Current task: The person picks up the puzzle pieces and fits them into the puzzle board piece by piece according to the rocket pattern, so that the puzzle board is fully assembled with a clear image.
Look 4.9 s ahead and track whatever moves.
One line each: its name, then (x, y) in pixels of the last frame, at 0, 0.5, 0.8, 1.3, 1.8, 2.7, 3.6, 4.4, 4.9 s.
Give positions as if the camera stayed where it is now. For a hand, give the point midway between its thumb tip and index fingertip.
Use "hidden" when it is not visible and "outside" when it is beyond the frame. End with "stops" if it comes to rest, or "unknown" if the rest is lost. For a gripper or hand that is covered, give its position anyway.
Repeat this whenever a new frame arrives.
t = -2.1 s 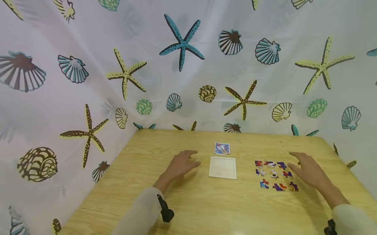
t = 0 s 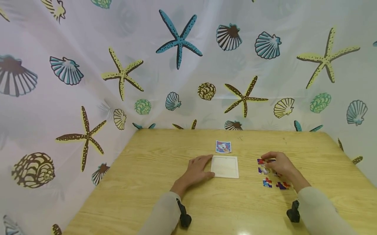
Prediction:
red and purple corner puzzle piece: (261, 161) (261, 161) (261, 162) (256, 160) (247, 157) (230, 160) (222, 162) (218, 160) (217, 161)
right hand: (246, 157) (245, 158) (245, 159) (240, 157) (232, 154) (218, 156) (210, 159) (205, 157) (206, 156)

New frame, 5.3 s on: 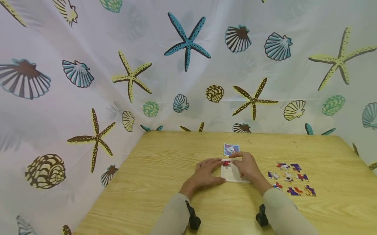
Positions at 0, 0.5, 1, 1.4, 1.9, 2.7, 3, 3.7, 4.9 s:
red, white and blue edge puzzle piece: (283, 166) (283, 166) (283, 166) (283, 166) (283, 166) (284, 167) (282, 167) (269, 161) (244, 163)
right hand: (217, 155) (223, 156) (231, 154) (243, 155) (258, 158) (265, 163) (264, 163) (252, 158) (231, 160)

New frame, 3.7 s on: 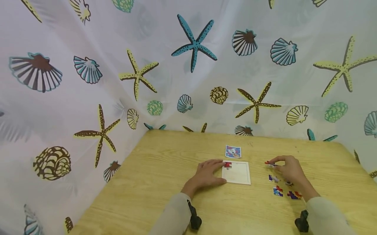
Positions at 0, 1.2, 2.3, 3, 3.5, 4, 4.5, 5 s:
red, white and blue edge puzzle piece: (270, 163) (246, 165) (233, 166) stops
right hand: (253, 160) (232, 162) (221, 162) (220, 162) (221, 162) stops

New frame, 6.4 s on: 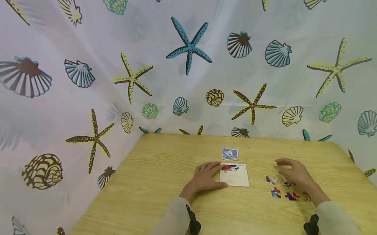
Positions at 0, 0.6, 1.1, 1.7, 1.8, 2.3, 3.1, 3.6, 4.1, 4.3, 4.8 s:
dark purple corner puzzle piece: (293, 172) (293, 172) (293, 172) (295, 171) (295, 171) (295, 171) (287, 168) (282, 166) (272, 165) (269, 165) (263, 166)
right hand: (258, 161) (268, 163) (274, 163) (276, 166) (276, 165) (276, 166) (267, 163) (262, 162) (253, 161) (251, 161) (245, 161)

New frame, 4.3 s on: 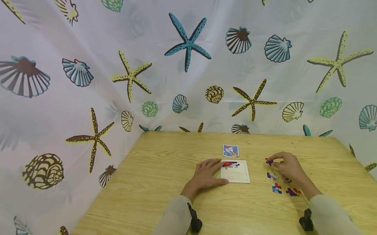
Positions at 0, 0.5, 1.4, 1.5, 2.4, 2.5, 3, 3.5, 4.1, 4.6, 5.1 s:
dark purple corner puzzle piece: (269, 162) (263, 162) (251, 165) (250, 165) (240, 165) stops
right hand: (251, 157) (245, 158) (235, 161) (235, 160) (227, 161) (227, 161) (227, 161) (227, 161) (228, 158) (232, 158) (244, 159)

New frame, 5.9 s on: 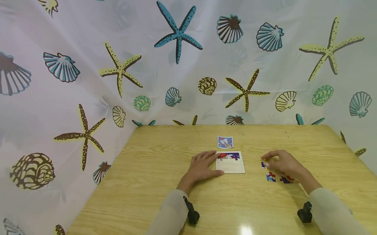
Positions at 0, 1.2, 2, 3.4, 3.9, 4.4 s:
white and purple edge puzzle piece: (266, 164) (265, 164) (257, 159) (235, 159) (228, 161) (224, 161)
right hand: (247, 157) (247, 159) (240, 154) (221, 155) (215, 156) (211, 158)

